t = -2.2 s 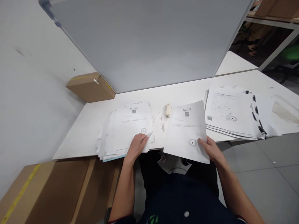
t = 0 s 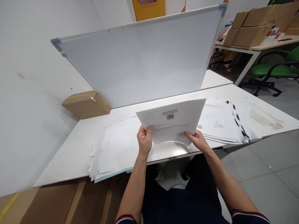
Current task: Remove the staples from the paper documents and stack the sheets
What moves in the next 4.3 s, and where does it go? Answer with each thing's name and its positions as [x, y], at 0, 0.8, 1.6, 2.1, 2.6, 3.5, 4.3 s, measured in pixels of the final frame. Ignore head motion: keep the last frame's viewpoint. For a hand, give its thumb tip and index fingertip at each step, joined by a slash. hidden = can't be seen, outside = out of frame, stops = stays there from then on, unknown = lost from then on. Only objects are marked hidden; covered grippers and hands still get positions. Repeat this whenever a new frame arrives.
letter with QR code and stamp: [171, 123] [169, 131] [169, 132] [168, 131] [185, 157] [182, 150] [217, 115]
left hand: [151, 127]/[151, 123] [150, 136]/[143, 128] [154, 138]/[155, 139] [149, 134]/[150, 134] [157, 133]/[158, 131] [157, 133]/[161, 126] [162, 146]/[164, 138]

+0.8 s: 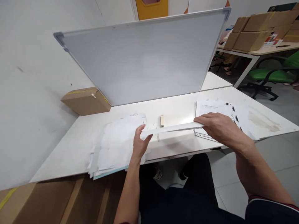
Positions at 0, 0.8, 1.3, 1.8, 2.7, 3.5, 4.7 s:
letter with QR code and stamp: [171, 129] [172, 130] [171, 128] [186, 156] [183, 149] [218, 115] [215, 118]
blank white sheets: [119, 143] [119, 143] [119, 143] [119, 143] [119, 143] [119, 143] [148, 141]
left hand: [151, 133]/[145, 125] [155, 136]/[156, 137] [150, 132]/[151, 132] [157, 132]/[158, 129] [158, 131]/[161, 124] [163, 144]/[165, 136] [163, 155]/[165, 158]

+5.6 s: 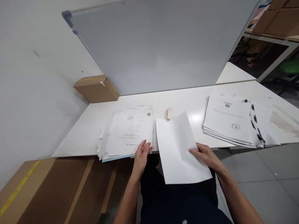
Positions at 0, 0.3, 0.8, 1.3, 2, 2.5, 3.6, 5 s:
blank white sheets: [180, 149] [183, 153] [186, 148] [202, 141] [189, 146] [191, 142] [181, 117] [185, 136]
left hand: [147, 144]/[147, 140] [163, 139]/[168, 140] [168, 136]/[167, 136] [139, 128]/[139, 127] [174, 124]/[173, 128] [173, 130]/[169, 125] [162, 120]/[161, 116] [159, 121]/[158, 119]
right hand: [191, 150]/[191, 152] [199, 154]/[196, 155] [202, 146]/[201, 150] [219, 141]/[216, 143] [211, 138]/[203, 140] [206, 142]/[203, 139] [196, 125]/[193, 119] [207, 143]/[204, 146]

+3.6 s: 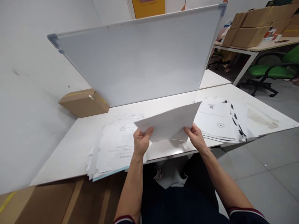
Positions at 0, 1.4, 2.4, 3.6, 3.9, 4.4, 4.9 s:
blank white sheets: [169, 123] [176, 141] [182, 154] [211, 118] stops
stamped certificate document set: [120, 142] [120, 142] [120, 142] [120, 142] [120, 142] [127, 143] [128, 144]
left hand: [152, 129]/[151, 124] [150, 129]/[150, 128] [157, 132]/[157, 124] [147, 160]/[141, 149] [147, 160]/[143, 152] [143, 157]/[144, 158] [143, 155]/[143, 156]
right hand: [184, 129]/[182, 124] [196, 145]/[195, 148] [193, 157]/[190, 158] [226, 123]/[232, 122] [208, 154]/[200, 149] unknown

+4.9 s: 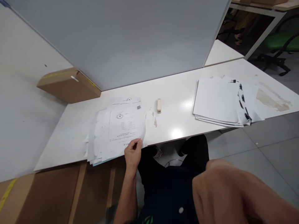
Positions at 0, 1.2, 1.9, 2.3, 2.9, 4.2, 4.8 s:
stamped certificate document set: [123, 130] [139, 128] [152, 138] [166, 130] [165, 114] [160, 118] [170, 121]
left hand: [141, 141]/[141, 141] [144, 144]/[147, 150] [139, 140]/[133, 134] [136, 126]/[140, 123] [145, 126]/[141, 120] [131, 118]/[117, 106] [149, 129]/[150, 126]

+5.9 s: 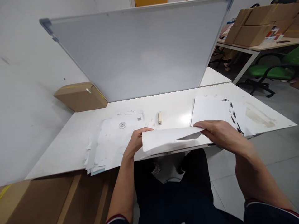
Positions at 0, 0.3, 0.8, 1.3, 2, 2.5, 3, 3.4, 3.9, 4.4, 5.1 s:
stamped certificate document set: [170, 137] [178, 140] [180, 147] [181, 145] [205, 121] [209, 114] stops
certificate page with double stamp: [118, 141] [118, 141] [118, 141] [118, 141] [118, 141] [118, 141] [124, 140] [130, 138] [131, 137] [154, 136] [176, 143]
text page with diagonal watermark: hidden hidden hidden hidden hidden hidden hidden hidden hidden [120, 138] [127, 135]
left hand: [151, 134]/[153, 131] [150, 132]/[149, 130] [154, 130]/[153, 124] [156, 127]/[158, 119] [151, 137]/[152, 130] [144, 156]/[145, 149] [137, 152]/[138, 152] [139, 150]/[136, 158] [130, 151]/[132, 158] [157, 169]/[157, 163] [134, 152]/[135, 151]
right hand: [202, 129]/[195, 127] [195, 143]/[193, 147] [194, 150]/[190, 150] [194, 149]/[190, 150] [219, 132]/[217, 133] [218, 120]/[222, 116] [158, 144]/[156, 149] [152, 139]/[150, 147] [153, 132]/[150, 142] [161, 139]/[161, 141] [186, 144]/[188, 150]

